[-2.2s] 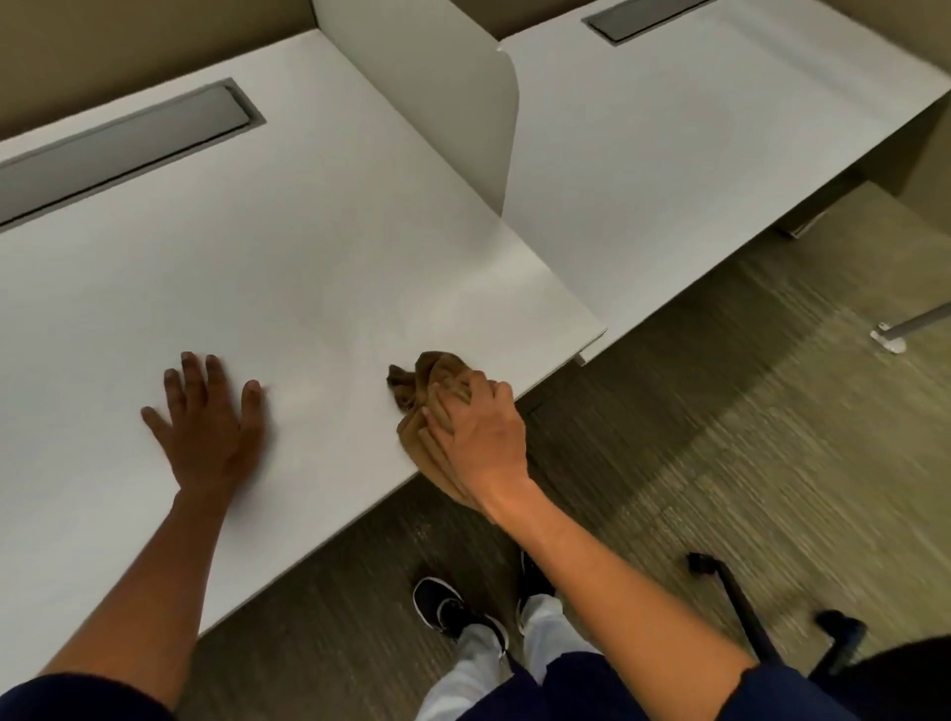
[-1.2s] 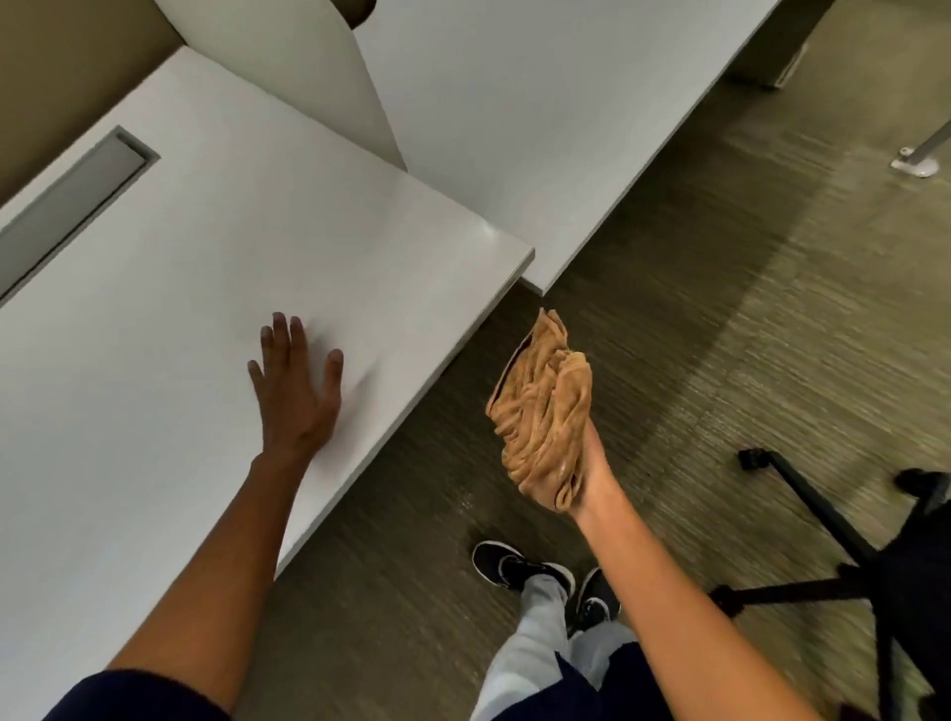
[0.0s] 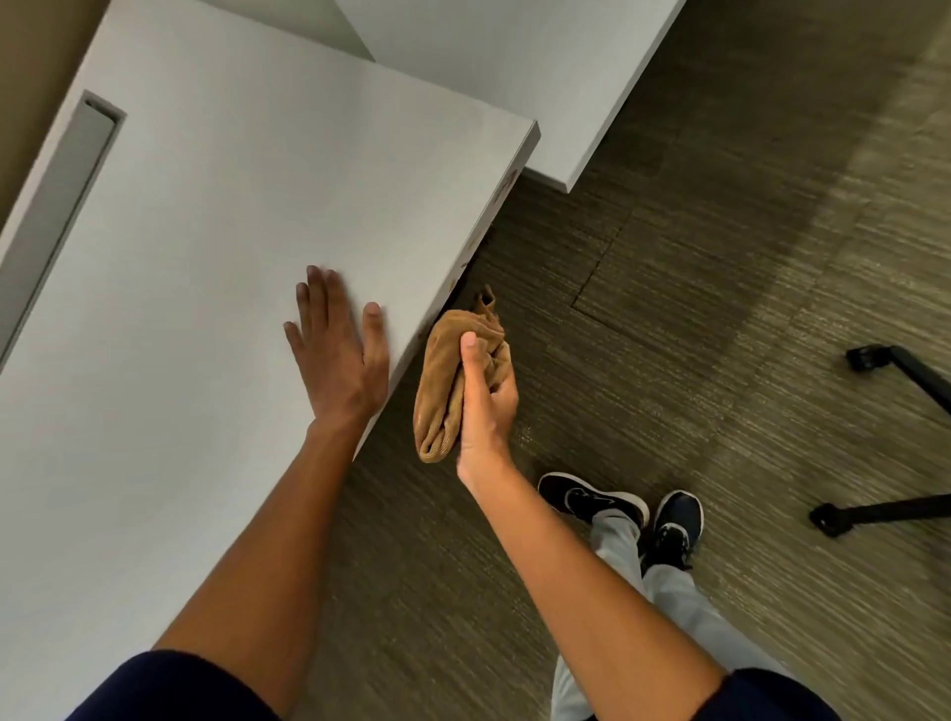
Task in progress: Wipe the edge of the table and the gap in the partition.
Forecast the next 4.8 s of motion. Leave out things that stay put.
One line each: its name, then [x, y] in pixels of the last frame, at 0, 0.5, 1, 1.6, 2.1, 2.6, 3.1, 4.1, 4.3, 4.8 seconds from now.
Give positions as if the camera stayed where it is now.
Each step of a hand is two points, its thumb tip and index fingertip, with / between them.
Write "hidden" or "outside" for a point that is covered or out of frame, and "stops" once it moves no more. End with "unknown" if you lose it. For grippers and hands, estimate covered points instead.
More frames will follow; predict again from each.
brown cloth rag: [450, 378] [417, 353] [490, 231] [480, 252] [420, 369] [515, 184] [427, 339] [510, 194] [474, 260] [395, 422]
right hand: [463, 339]/[471, 335] [413, 333]/[473, 306] [512, 200]/[524, 196] [505, 218]/[507, 213] [432, 337]/[437, 330] [548, 145]/[554, 138] [421, 339]/[427, 321] [543, 160]/[548, 150] [490, 237]/[498, 221] [396, 404]/[400, 391]

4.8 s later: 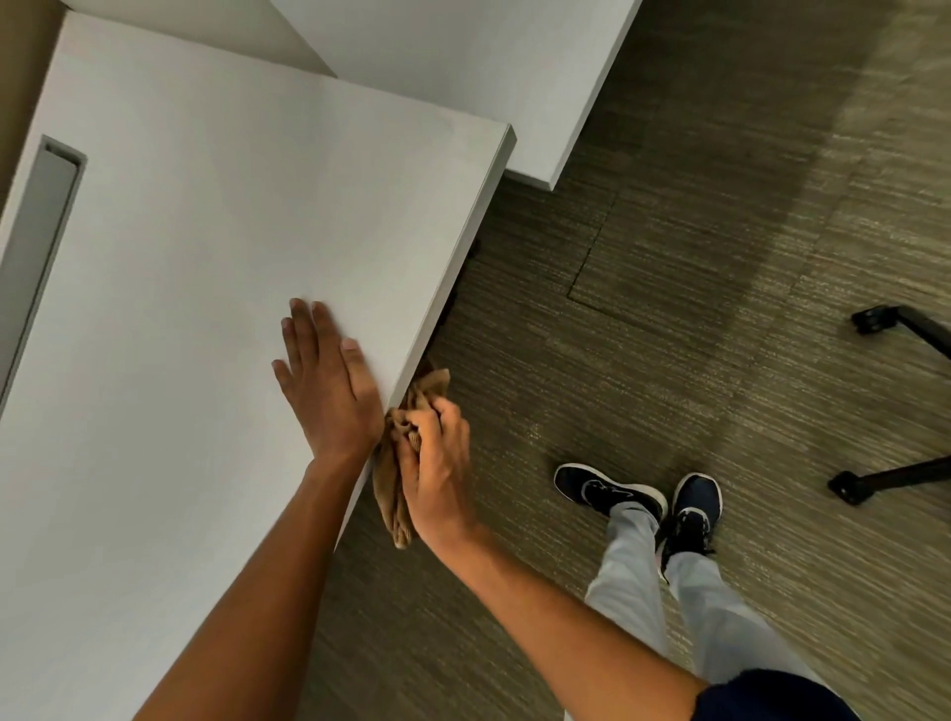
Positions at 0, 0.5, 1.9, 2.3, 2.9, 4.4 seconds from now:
brown cloth rag: [398, 452] [451, 336] [461, 322] [479, 333] [604, 197] [595, 44]
left hand: [340, 344]/[308, 305] [341, 343]/[308, 304] [343, 345]/[312, 309] [343, 344]/[312, 310] [346, 330]/[300, 298] [430, 144]/[374, 151]
right hand: [398, 434]/[400, 419] [458, 316]/[465, 295] [465, 266]/[467, 259] [481, 263]/[467, 269] [646, 120]/[637, 115] [577, 3]/[563, 25]

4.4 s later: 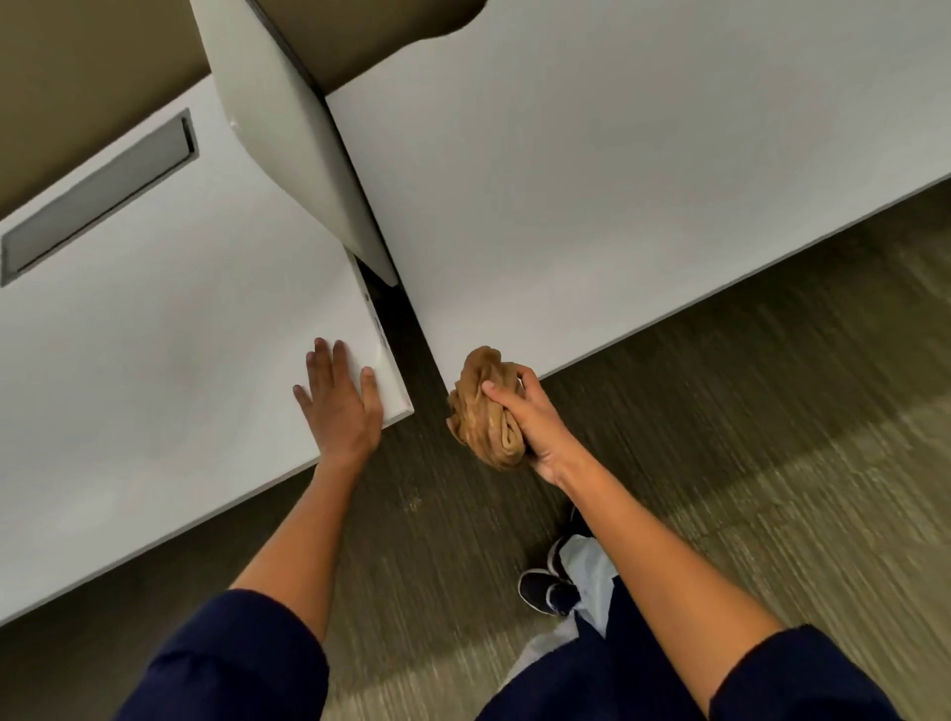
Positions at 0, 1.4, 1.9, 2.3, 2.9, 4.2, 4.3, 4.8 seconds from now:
brown cloth rag: [484, 409] [392, 348] [374, 301] [401, 366] [391, 336] [373, 295] stops
right hand: [480, 387]/[489, 371] [385, 331]/[386, 313] [368, 280]/[366, 275] [391, 343]/[389, 326] [381, 310]/[382, 305] [365, 267]/[361, 279] [358, 261]/[360, 278] [355, 271]/[365, 262]

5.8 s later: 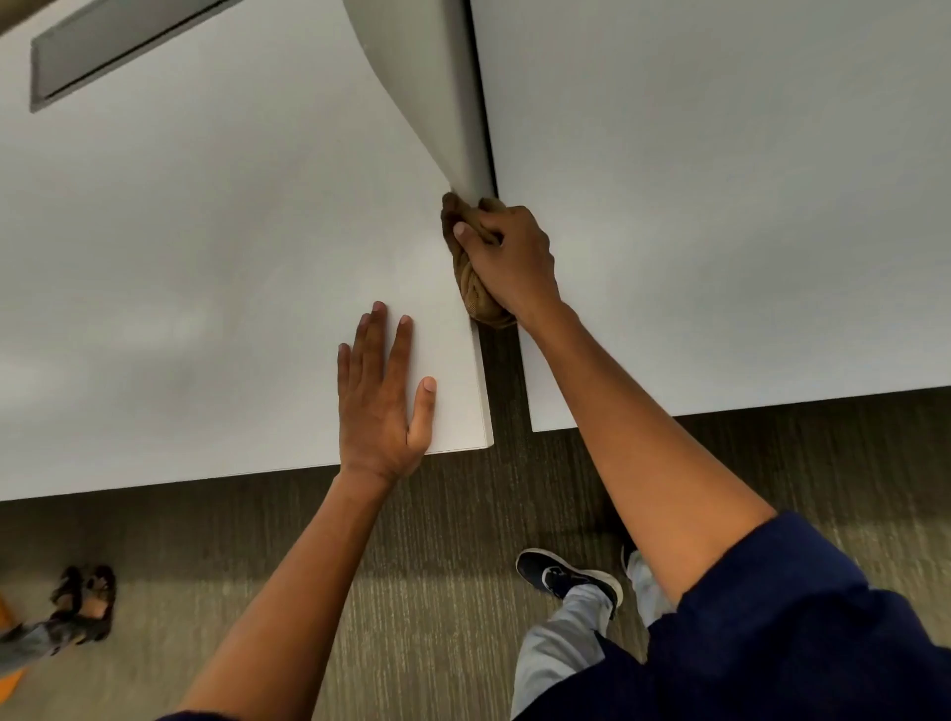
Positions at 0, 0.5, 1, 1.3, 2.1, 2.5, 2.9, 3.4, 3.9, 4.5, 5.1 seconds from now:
brown cloth rag: [470, 265] [484, 374] [470, 282] [473, 261] [478, 351] [476, 258] [492, 348] [498, 465] [490, 418] [475, 323] [492, 439]
right hand: [458, 226]/[463, 216] [479, 339]/[485, 320] [464, 235]/[471, 240] [465, 210]/[463, 229] [475, 302]/[482, 303] [452, 206]/[467, 219] [469, 299]/[475, 332] [488, 420]/[486, 435] [484, 370]/[488, 364] [468, 271]/[467, 285] [488, 392]/[481, 388]

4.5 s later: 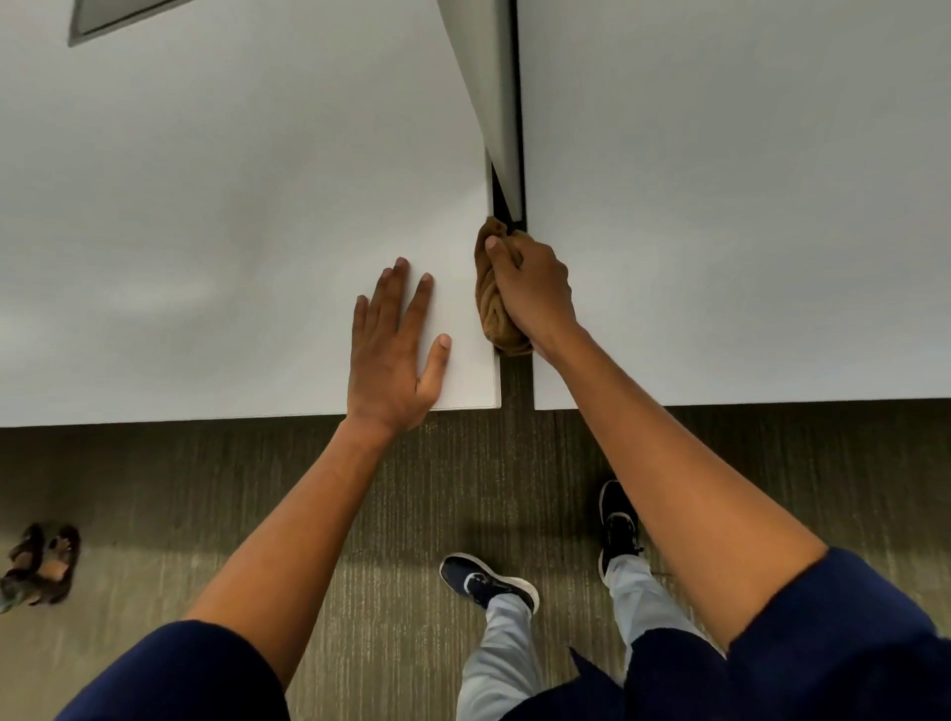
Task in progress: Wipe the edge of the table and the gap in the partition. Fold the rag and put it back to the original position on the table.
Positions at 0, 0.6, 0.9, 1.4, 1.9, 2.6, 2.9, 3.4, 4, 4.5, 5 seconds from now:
brown cloth rag: [495, 288] [500, 402] [487, 440] [443, 432] [364, 424] [219, 453] [181, 389] [236, 237] [237, 123] outside [261, 181]
left hand: [443, 337]/[421, 276] [444, 337]/[423, 276] [444, 338]/[424, 277] [355, 364]/[337, 303] [238, 404]/[219, 352] [150, 422]/[135, 365] [122, 396]/[118, 339] [187, 319]/[208, 247] [181, 138]/[170, 92] [105, 42]/outside [238, 267]/[240, 232]
right hand: [496, 235]/[491, 251] [503, 353]/[494, 352] [508, 394]/[498, 390] [490, 412]/[480, 396] [402, 410]/[407, 404] [214, 415]/[223, 413] [182, 351]/[178, 338] [249, 192]/[242, 194] [283, 76]/[272, 90] outside [301, 215]/[321, 201]

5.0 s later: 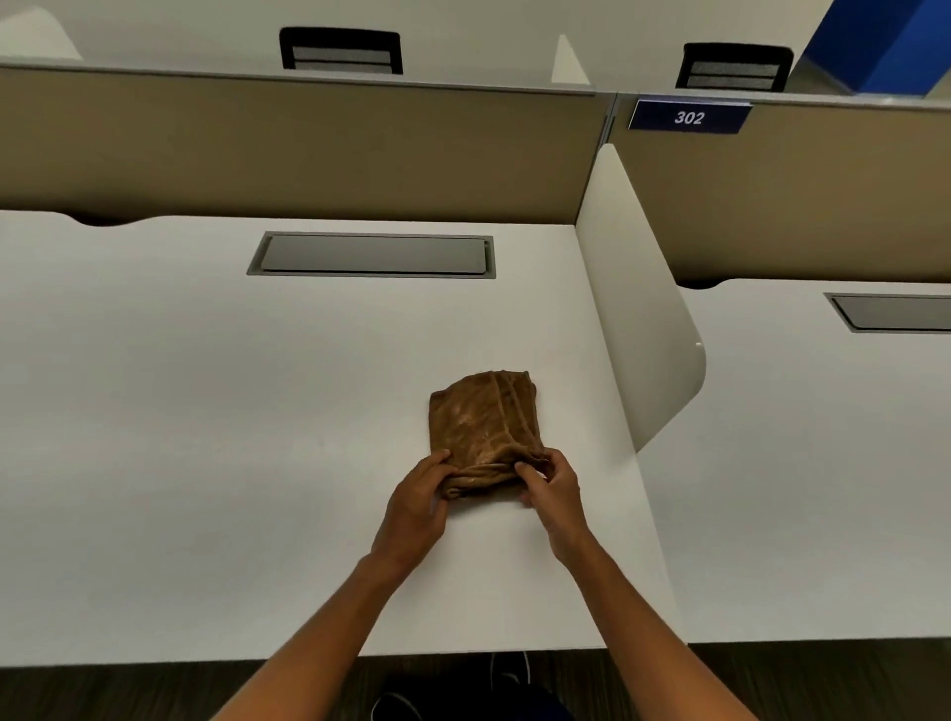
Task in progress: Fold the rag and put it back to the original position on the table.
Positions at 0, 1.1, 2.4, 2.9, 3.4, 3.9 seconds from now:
brown cloth rag: [484, 431] [471, 418] [475, 427] [484, 367] [541, 286] [540, 252]
left hand: [444, 495]/[453, 466] [446, 399]/[446, 395] [451, 425]/[441, 435] [461, 336]/[463, 358] [479, 299]/[458, 272] [479, 283]/[458, 249]
right hand: [519, 462]/[527, 452] [498, 405]/[500, 374] [494, 456]/[480, 411] [500, 396]/[512, 361] [551, 276]/[572, 281] [552, 241]/[568, 252]

